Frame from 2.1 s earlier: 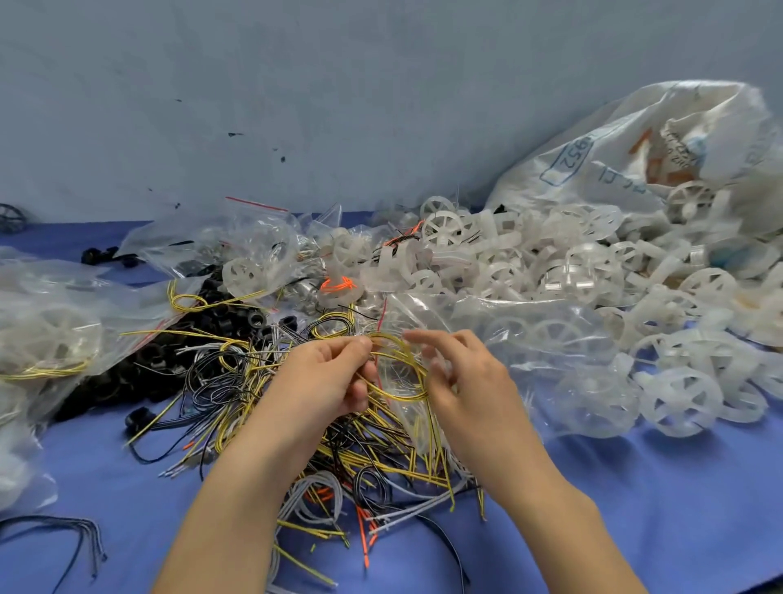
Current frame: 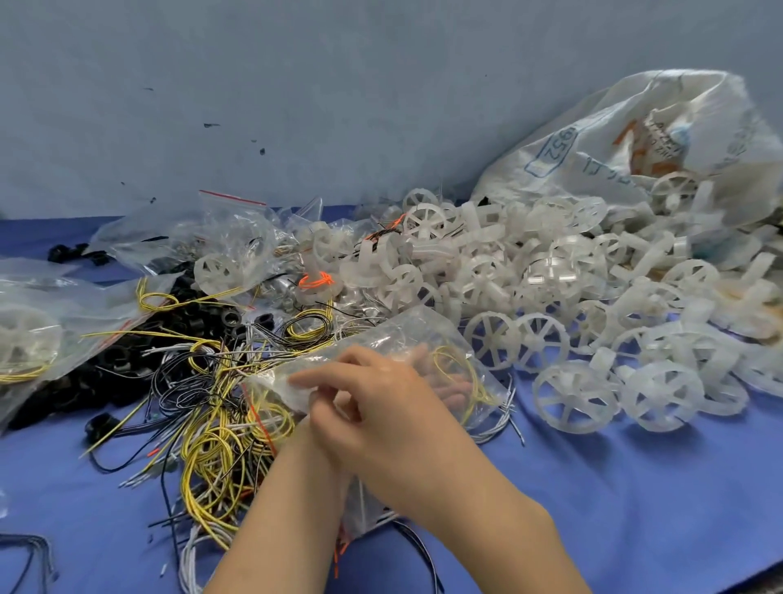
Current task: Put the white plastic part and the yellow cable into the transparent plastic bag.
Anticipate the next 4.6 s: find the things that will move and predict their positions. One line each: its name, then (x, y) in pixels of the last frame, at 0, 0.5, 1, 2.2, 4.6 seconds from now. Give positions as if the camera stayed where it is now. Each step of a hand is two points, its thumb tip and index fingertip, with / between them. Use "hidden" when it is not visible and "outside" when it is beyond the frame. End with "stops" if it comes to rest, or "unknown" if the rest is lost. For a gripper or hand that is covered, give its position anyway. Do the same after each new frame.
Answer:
large transparent zip bag: (398, 361) (373, 360) (396, 328) (368, 378) (417, 370)
coiled black cable: hidden hidden (273, 387) (277, 423) hidden
right hand: (314, 391)/(281, 378) (399, 312)/(381, 295) (426, 276)/(411, 256) (356, 333)/(341, 322) (335, 350)/(317, 341)

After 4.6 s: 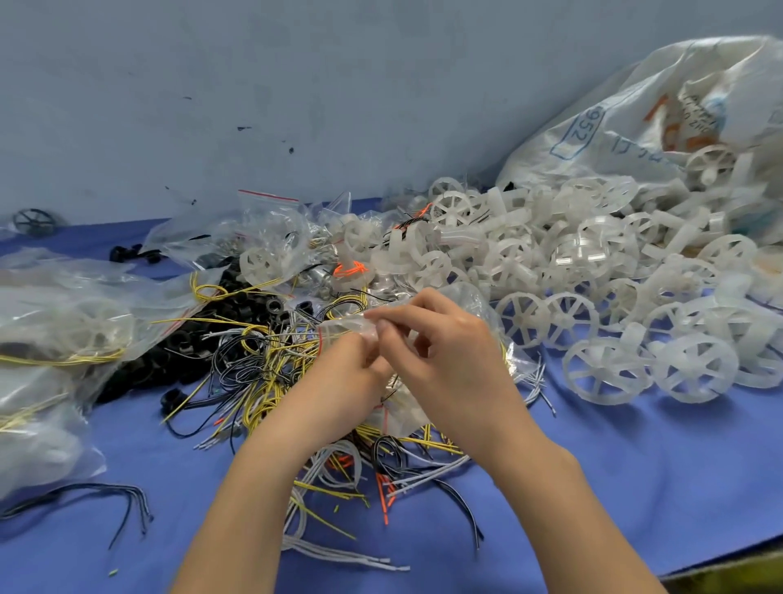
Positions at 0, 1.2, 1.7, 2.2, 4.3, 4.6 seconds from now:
large transparent zip bag: (453, 340) (410, 351) (424, 350) (430, 343) (443, 341) (425, 341)
coiled white cable: (333, 468) (340, 467) (228, 339) (347, 379) hidden hidden
left hand: (384, 345)/(390, 356) (338, 449)/(337, 439) (190, 326)/(195, 326) (338, 359)/(362, 349) unknown
right hand: (379, 324)/(362, 317) (379, 311)/(366, 311) (375, 324)/(365, 333) (381, 319)/(371, 320) (376, 323)/(372, 325) (375, 317)/(368, 320)

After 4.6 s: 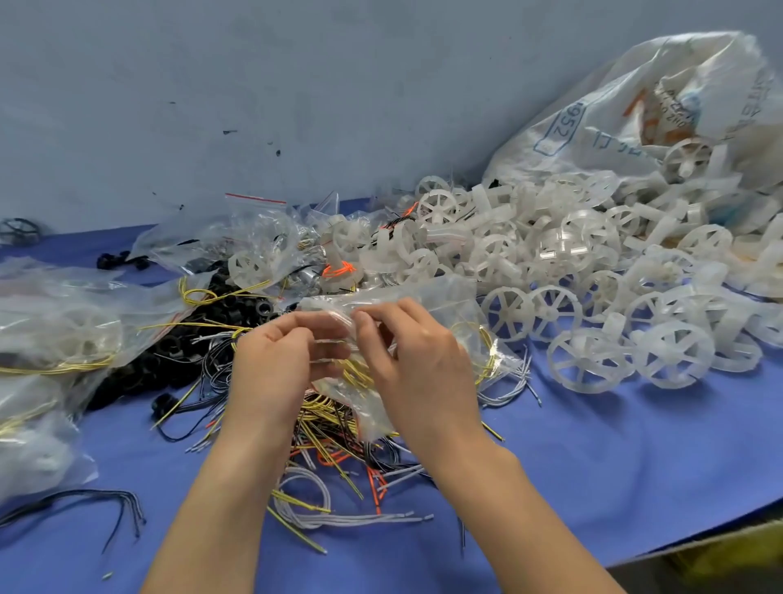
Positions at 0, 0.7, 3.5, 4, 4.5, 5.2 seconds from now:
large transparent zip bag: (410, 337) (391, 357) (433, 342) (393, 372) (393, 381) (393, 381)
coiled white cable: hidden (421, 353) hidden hidden (413, 369) (413, 369)
small black plastic part: hidden (161, 394) hidden hidden (460, 379) hidden
white plastic wheel: (590, 359) (590, 359) (590, 359) (590, 359) (595, 355) (453, 337)
left hand: (300, 341)/(328, 326) (165, 394)/(157, 390) unknown
right hand: (360, 315)/(353, 318) (325, 347)/(317, 337) (352, 354)/(335, 329) (375, 336)/(365, 322) (571, 346)/(547, 312) (455, 322)/(430, 268)

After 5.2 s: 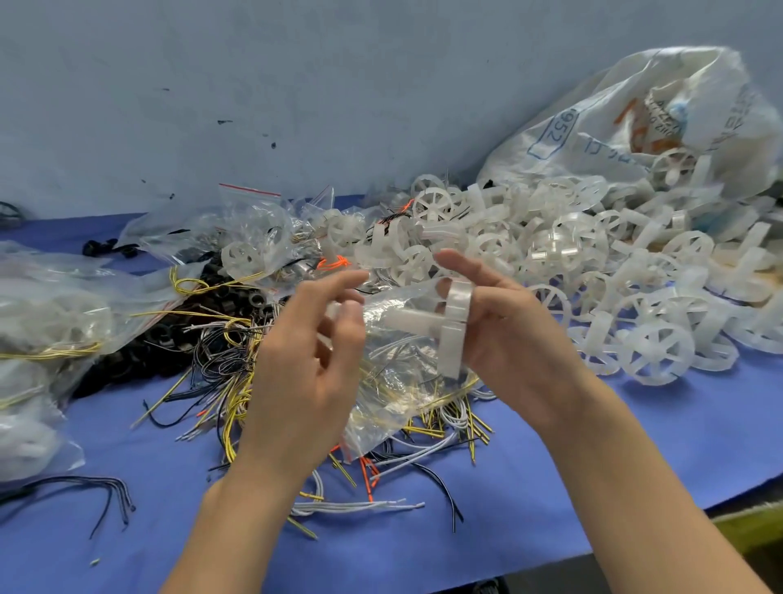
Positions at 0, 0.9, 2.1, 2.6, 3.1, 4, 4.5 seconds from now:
large transparent zip bag: (391, 374) (401, 345) (423, 341) (445, 353) (415, 386) (402, 387) (402, 387)
coiled yellow cable: (455, 389) (462, 355) (483, 353) (498, 390) (474, 408) (477, 408) hidden
coiled white cable: (401, 358) hidden hidden hidden (426, 359) (424, 359) hidden
small black plastic part: hidden (446, 374) (452, 369) (457, 382) (462, 393) (462, 392) hidden
white plastic wheel: (450, 327) (278, 371) (446, 324) (491, 347) (485, 366) stops
white plastic wheel: (500, 309) (500, 309) (500, 309) (500, 309) (500, 309) (481, 232) (302, 275)
left hand: (352, 302)/(373, 279) (246, 371)/(282, 370) (302, 329)/(307, 327) unknown
right hand: (451, 314)/(429, 260) (330, 345)/(333, 336) (322, 345)/(330, 340) (329, 338)/(341, 329) (528, 298)/(520, 290) (507, 233)/(506, 224) (360, 277)/(347, 276)

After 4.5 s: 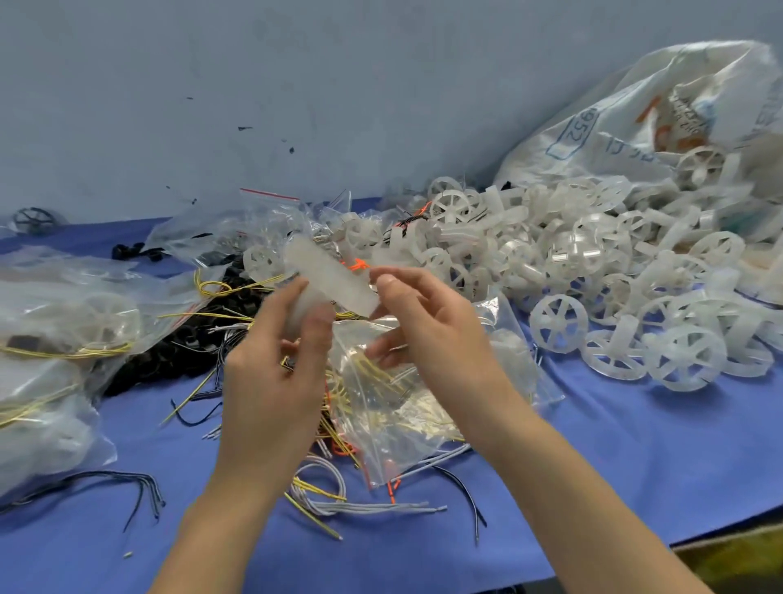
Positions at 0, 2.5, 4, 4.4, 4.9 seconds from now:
large transparent zip bag: (422, 398) (427, 376) (435, 377) (439, 374) (444, 366)
coiled yellow cable: hidden hidden (505, 409) (510, 406) (521, 407)
white plastic wheel: (511, 365) hidden (478, 365) (482, 362) (492, 366)
white plastic wheel: (328, 278) (460, 335) stops
left hand: (322, 304)/(320, 290) (380, 328)/(388, 363) (197, 340)/(216, 330) (203, 336)/(223, 327) (227, 330)/(246, 322)
right hand: (383, 280)/(370, 279) (485, 261)/(454, 273) (305, 342)/(296, 350) (320, 387)/(284, 381) (375, 367)/(348, 360)

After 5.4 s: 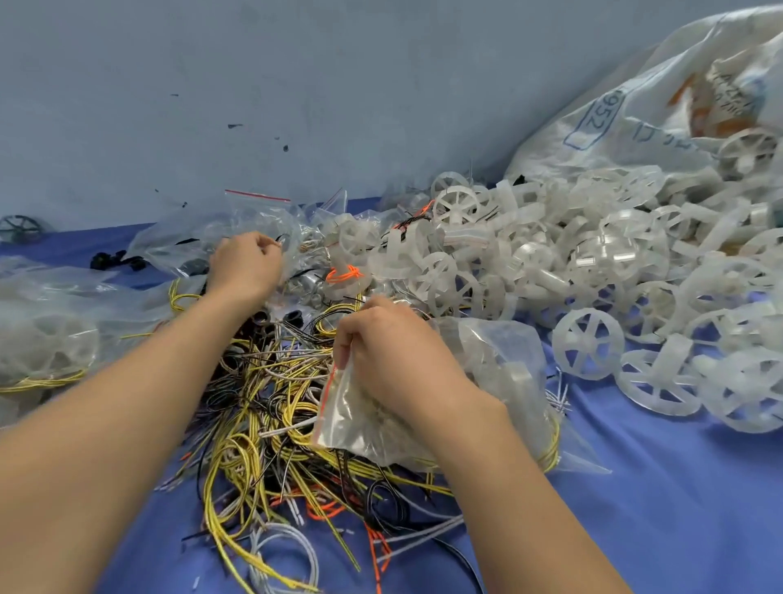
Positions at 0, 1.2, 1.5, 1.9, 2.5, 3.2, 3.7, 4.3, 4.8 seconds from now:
large transparent zip bag: (455, 392) (418, 410) (418, 410) (418, 410) (435, 398) (465, 393) (479, 388) (441, 389) (442, 356)
coiled yellow cable: (551, 443) hidden hidden hidden (540, 448) (535, 473) (539, 487) (541, 483) hidden
white plastic wheel: (511, 394) hidden hidden hidden (496, 412) (503, 418) (511, 421) (500, 409) hidden
small clear plastic packet: (279, 255) (314, 245) (312, 309) (280, 328) (149, 363) (240, 373) (326, 390) (381, 402) hidden
left hand: (269, 243)/(273, 244) (274, 219)/(283, 230) (245, 281)/(287, 286) (231, 332)/(253, 326) (118, 327)/(163, 330) (212, 338)/(278, 333) (352, 337)/(400, 329) (360, 373)/(370, 393) (351, 291)/(384, 306)
right hand: (354, 339)/(337, 369) (378, 249)/(364, 273) (337, 290)/(325, 292) (320, 327)/(321, 269) (329, 340)/(292, 363) (336, 348)/(338, 354) (328, 340)/(329, 347) (329, 476)/(347, 412) (403, 323)/(400, 325)

